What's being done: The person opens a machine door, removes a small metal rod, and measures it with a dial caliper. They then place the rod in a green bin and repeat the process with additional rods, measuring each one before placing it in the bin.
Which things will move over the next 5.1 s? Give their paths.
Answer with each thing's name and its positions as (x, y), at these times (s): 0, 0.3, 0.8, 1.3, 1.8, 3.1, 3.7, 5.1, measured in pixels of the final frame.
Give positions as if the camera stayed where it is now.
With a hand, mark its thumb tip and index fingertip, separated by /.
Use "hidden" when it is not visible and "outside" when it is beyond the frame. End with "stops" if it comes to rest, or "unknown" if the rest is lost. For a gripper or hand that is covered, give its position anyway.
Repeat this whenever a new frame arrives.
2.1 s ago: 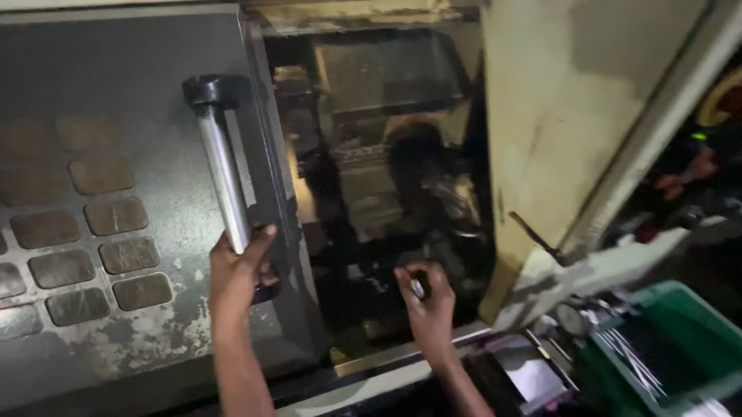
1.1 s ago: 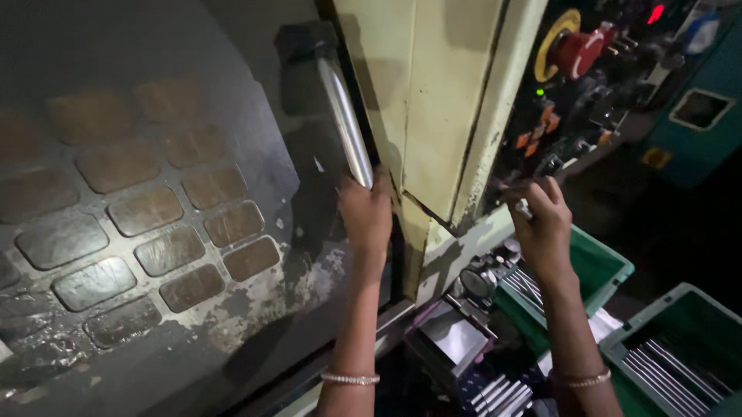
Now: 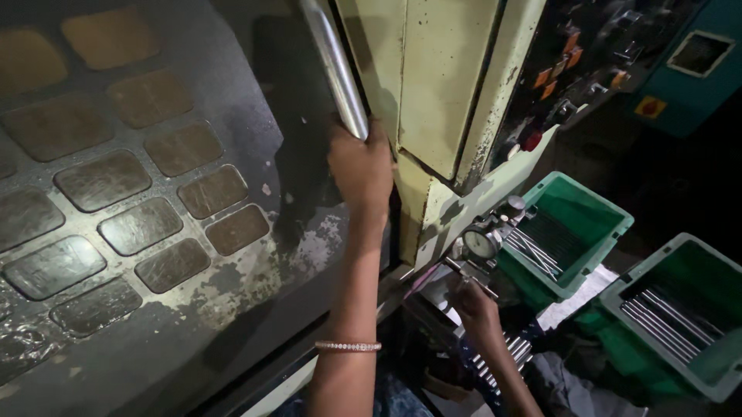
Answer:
grey sliding machine door with steel handle: (102, 181) (101, 184) (96, 188) (95, 190) (92, 193) (108, 191) stops
small steel rod: (468, 278) (472, 282) (471, 286) (467, 285) (467, 293) (417, 333) (435, 311) (420, 344)
left hand: (377, 118)/(366, 123) (379, 120)/(372, 133) (378, 128)/(375, 134) (379, 131)/(372, 138) (386, 161)/(362, 162) (390, 306)/(399, 298) (382, 319)/(397, 317) (398, 316)/(406, 319)
right hand: (452, 290)/(451, 279) (449, 303)/(446, 299) (458, 315)/(454, 287) (459, 307)/(460, 276) (466, 293)/(463, 280) (422, 347)/(420, 330) (446, 318)/(433, 310) (413, 363)/(408, 360)

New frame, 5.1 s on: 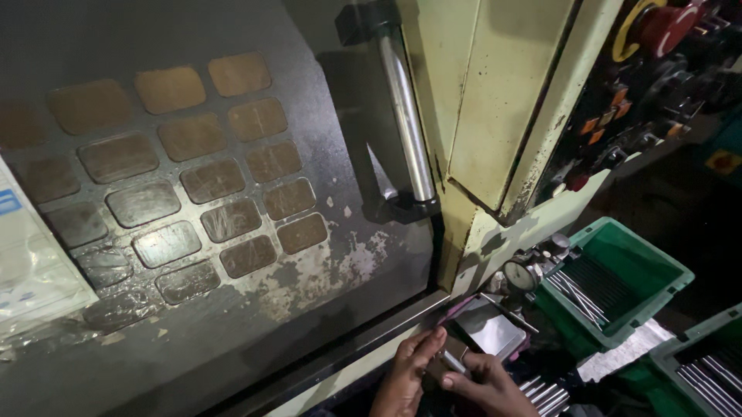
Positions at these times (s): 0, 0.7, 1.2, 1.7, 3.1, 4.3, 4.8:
small steel rod: (456, 365) (460, 341) (476, 333) (458, 341) (473, 362) (456, 358) (464, 335)
small flat brownish gauge block: (446, 352) (429, 334) (443, 353) (441, 363) (437, 366) stops
left hand: (437, 331)/(444, 336) (409, 318)/(411, 319) (428, 340)/(429, 343) (429, 329)/(436, 334) (430, 331)/(441, 342) (430, 342)/(437, 346) (413, 354)/(417, 332)
right hand: (447, 383)/(441, 380) (444, 350)/(434, 350) (465, 344)/(453, 345) (479, 353)/(471, 337) (472, 369)/(470, 366) (463, 374)/(458, 361) (460, 356)/(457, 346)

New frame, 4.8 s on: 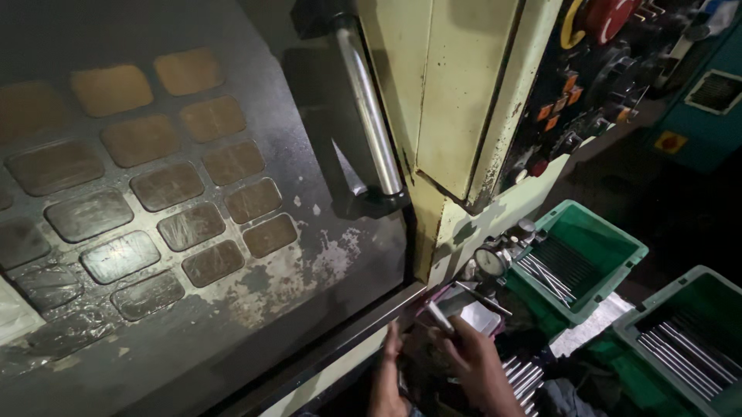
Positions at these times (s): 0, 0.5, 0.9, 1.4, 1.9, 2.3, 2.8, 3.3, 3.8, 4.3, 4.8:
small steel rod: (442, 320) (398, 356) (427, 350) (437, 347) (454, 340) (477, 294) stops
left hand: (394, 343)/(397, 322) (372, 328)/(407, 326) (388, 329)/(415, 319) (419, 338)/(426, 320) (419, 333)/(425, 324) (399, 333)/(405, 320) (399, 337)/(404, 326) (391, 339)/(399, 331) (397, 337)/(404, 327) (393, 333)/(401, 326) (394, 332)/(401, 326)
right hand: (440, 341)/(436, 331) (401, 382)/(416, 372) (432, 379)/(441, 364) (439, 375)/(443, 358) (457, 361)/(458, 357) (490, 302)/(491, 298) (487, 320)/(490, 314) (464, 313)/(454, 304) (456, 321)/(458, 308) (463, 316)/(463, 291) (463, 311)/(465, 285)

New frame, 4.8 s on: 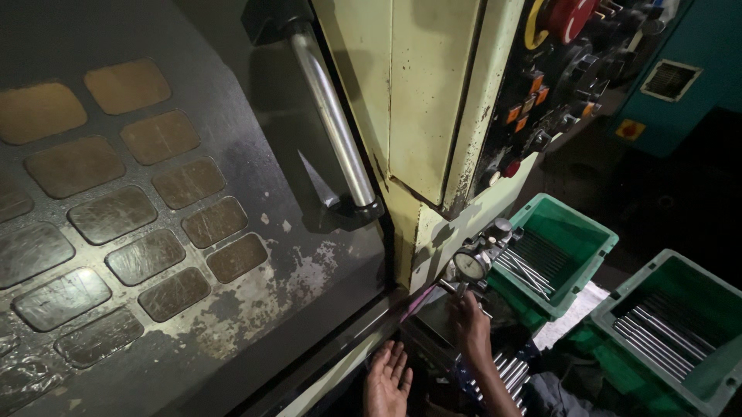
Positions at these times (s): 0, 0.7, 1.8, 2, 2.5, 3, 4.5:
small steel rod: (464, 298) (538, 254) (523, 255) hidden hidden hidden hidden
small steel rod: hidden hidden hidden hidden (518, 354) (499, 361) (302, 237)
left hand: (386, 341)/(392, 333) (428, 349)/(431, 339) (526, 346)/(514, 329) (507, 364)/(496, 339) (502, 355)/(498, 343) (499, 367)/(499, 350) (226, 249)/(186, 227)
right hand: (453, 311)/(453, 285) (531, 252)/(533, 250) (514, 252)/(509, 241) (534, 286)/(527, 281) (494, 348)/(493, 362) (498, 337)/(506, 369) (284, 225)/(283, 198)

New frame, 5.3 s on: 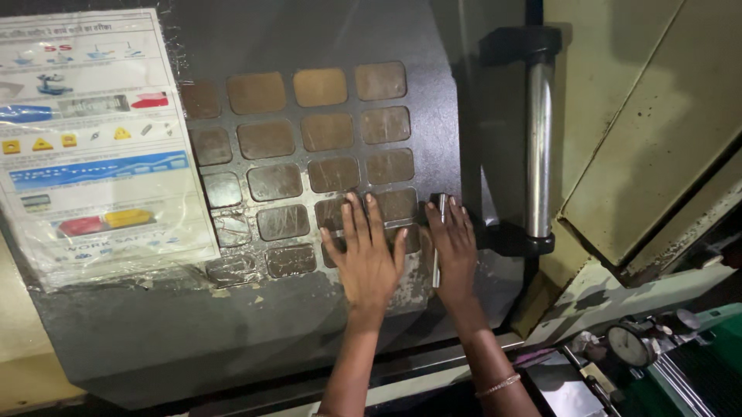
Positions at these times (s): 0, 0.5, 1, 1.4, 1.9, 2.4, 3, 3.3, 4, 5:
left hand: (402, 230)/(367, 198) (401, 231)/(366, 199) (400, 231)/(364, 198) (419, 240)/(365, 199) (404, 261)/(382, 211) (418, 256)/(389, 221) (407, 257)/(391, 234) (393, 248)/(387, 245) (397, 253)/(379, 204) (402, 237)/(380, 201)

